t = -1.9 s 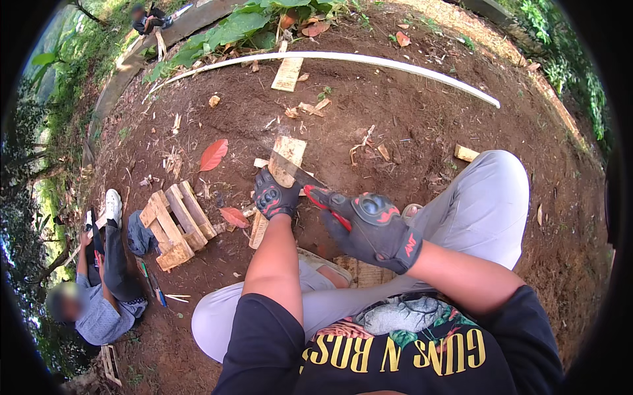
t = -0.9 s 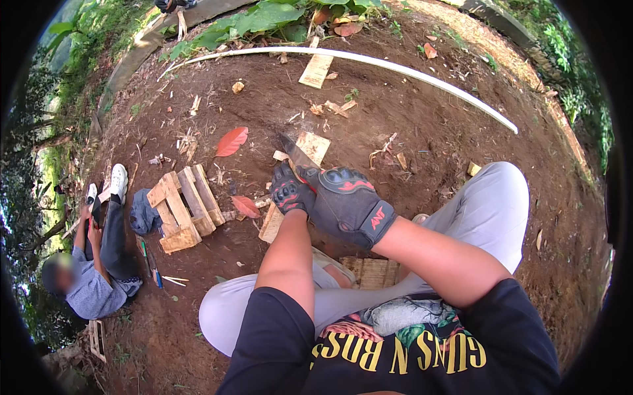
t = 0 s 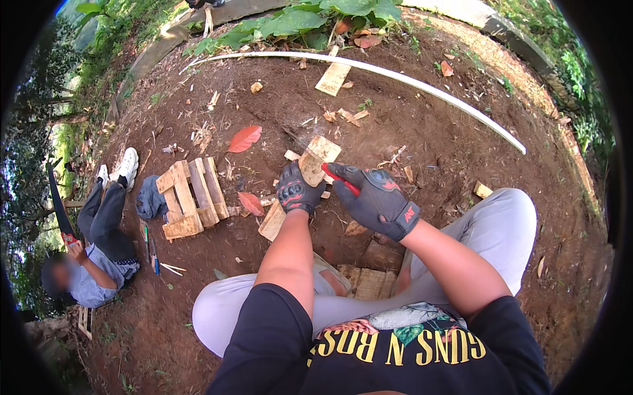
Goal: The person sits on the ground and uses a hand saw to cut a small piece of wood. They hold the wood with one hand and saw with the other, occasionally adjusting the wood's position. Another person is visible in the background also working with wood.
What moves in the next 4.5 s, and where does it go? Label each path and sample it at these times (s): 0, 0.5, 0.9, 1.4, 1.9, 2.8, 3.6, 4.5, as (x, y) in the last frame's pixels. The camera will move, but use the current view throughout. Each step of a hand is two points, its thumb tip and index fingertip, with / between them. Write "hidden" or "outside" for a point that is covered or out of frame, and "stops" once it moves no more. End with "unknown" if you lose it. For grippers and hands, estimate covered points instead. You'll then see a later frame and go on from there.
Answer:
left hand: (323, 181)/(296, 163) (306, 172)/(288, 165) (320, 176)/(293, 168) (327, 172)/(294, 161) stops
right hand: (338, 187)/(333, 169) (322, 182)/(318, 168) (332, 187)/(324, 168) (337, 177)/(329, 161) (354, 177)/(346, 161) (360, 168)/(352, 154) (359, 168)/(352, 155) (360, 164)/(355, 151)

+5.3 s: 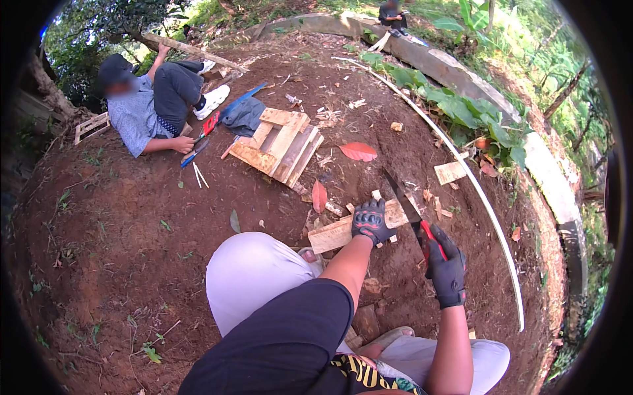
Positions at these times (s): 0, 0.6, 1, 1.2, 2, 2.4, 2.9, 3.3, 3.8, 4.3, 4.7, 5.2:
red-handled hand saw: (414, 217) (415, 217) (413, 217) (413, 215) (413, 218) (419, 246) (443, 234) (423, 239) (415, 214) (430, 222) (465, 226) (415, 222)
right hand: (432, 242)/(434, 230) (432, 242)/(434, 231) (431, 242)/(434, 231) (430, 240)/(432, 231) (429, 253)/(435, 238) (445, 275)/(446, 253) (458, 285)/(464, 267) (432, 280)/(438, 259) (434, 249)/(437, 233) (449, 249)/(453, 235) (485, 259)/(488, 248) (426, 255)/(430, 239)

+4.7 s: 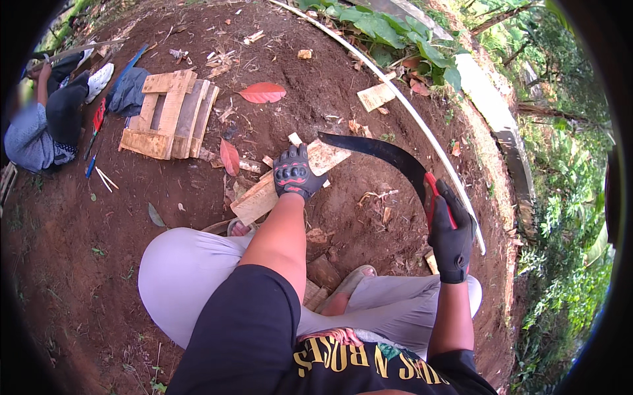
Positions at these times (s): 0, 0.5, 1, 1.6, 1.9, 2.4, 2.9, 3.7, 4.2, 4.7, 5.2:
red-handled hand saw: (410, 170) (349, 173) (347, 170) (338, 149) (361, 196) (364, 201) (339, 172) (362, 195) (337, 167) (318, 126) (359, 193)
large red leaf: (262, 93) (262, 93) (262, 93) (262, 93) (262, 93) (262, 93) (263, 105) (280, 122) (262, 109) (261, 81) (263, 99)
right hand: (441, 207)/(441, 192) (371, 209)/(371, 189) (368, 206)/(367, 185) (357, 182)/(356, 164) (382, 235)/(381, 212) (383, 235)/(381, 214) (365, 210)/(363, 190) (379, 229)/(377, 209) (361, 203)/(358, 183) (336, 159)/(334, 140) (378, 227)/(376, 206)

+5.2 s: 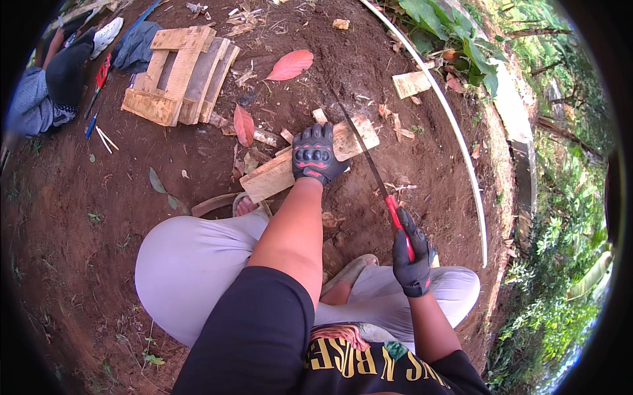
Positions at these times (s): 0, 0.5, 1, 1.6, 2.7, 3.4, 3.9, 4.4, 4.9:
red-handled hand saw: (383, 188) (365, 154) (354, 119) (392, 187) (384, 190) (367, 157) (365, 153) (368, 156) (362, 155)
long wooden plank: (311, 159) (308, 159) (311, 157) (311, 157) (309, 156) (302, 142) (299, 135) (304, 136) (297, 139)
large red leaf: (291, 65) (291, 69) (343, 82) (360, 94) stops
left hand: (344, 158)/(327, 125) (344, 157)/(326, 124) (347, 159)/(330, 123) (345, 157)/(327, 123) (342, 159)/(326, 123) (339, 150)/(319, 117) (335, 144)/(315, 111) (340, 148)/(318, 112) (311, 158)/(314, 123)
right hand: (396, 227)/(399, 205) (384, 197)/(386, 176) (370, 158)/(370, 140) (409, 232)/(410, 206) (399, 231)/(403, 207) (371, 191)/(372, 166) (365, 182)/(366, 156) (368, 184)/(368, 158) (363, 179)/(364, 154)

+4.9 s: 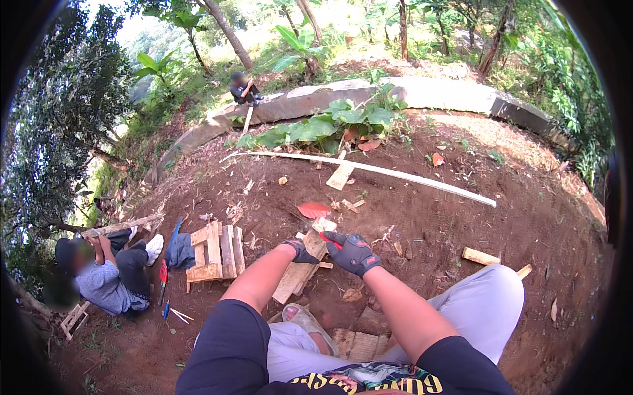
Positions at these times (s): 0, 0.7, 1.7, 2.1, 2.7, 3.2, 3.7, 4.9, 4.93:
red-handled hand saw: (319, 233) (333, 231) (322, 232) (295, 226) (287, 221) (289, 218) (287, 220) (399, 240) (405, 244)
long wooden plank: (305, 260) (323, 250) (306, 253) (287, 246) (286, 248) (287, 249) (285, 251) (283, 243) (282, 244)
left hand: (318, 264)/(311, 246) (341, 260)/(315, 230) (321, 249)/(306, 224) (299, 239)/(285, 219) (307, 238)/(284, 218) (306, 233)/(289, 219) (304, 233)/(286, 223) (315, 209)/(300, 191) (320, 204)/(307, 187)
right hand: (329, 244)/(325, 233) (346, 247)/(344, 235) (340, 251)/(339, 239) (312, 243)/(309, 230) (302, 240)/(302, 222) (304, 235)/(302, 221) (302, 238)/(299, 223) (435, 271)/(421, 245) (440, 275)/(425, 248)

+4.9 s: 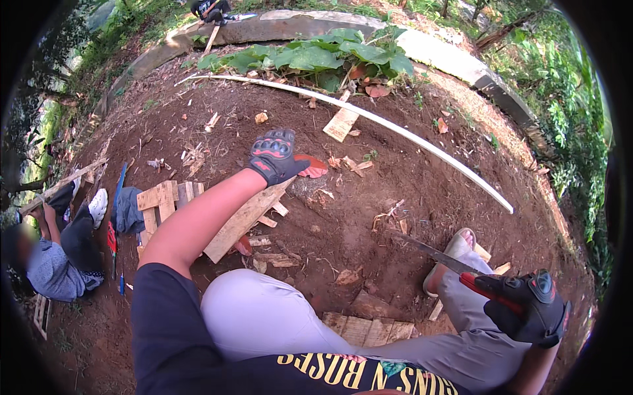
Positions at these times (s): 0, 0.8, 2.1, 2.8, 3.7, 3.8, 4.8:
red-handled hand saw: (457, 267) (487, 259) (470, 232) (460, 169) (147, 153) (149, 146) (466, 289)
short wooden board: (340, 123) (325, 115) (239, 294) (247, 286) stops
left hand: (306, 163)/(287, 135) (321, 118)/(317, 118) (214, 362)/(201, 359) (220, 337)/(203, 336) (226, 309)/(207, 310) (226, 307)/(207, 308) (249, 253)/(229, 252)
right hand: (494, 314)/(486, 282) (502, 308)/(498, 272) (503, 256)/(494, 231) (515, 210)/(507, 173) (129, 170)/(140, 133) (132, 165)/(141, 126) (484, 320)/(484, 292)

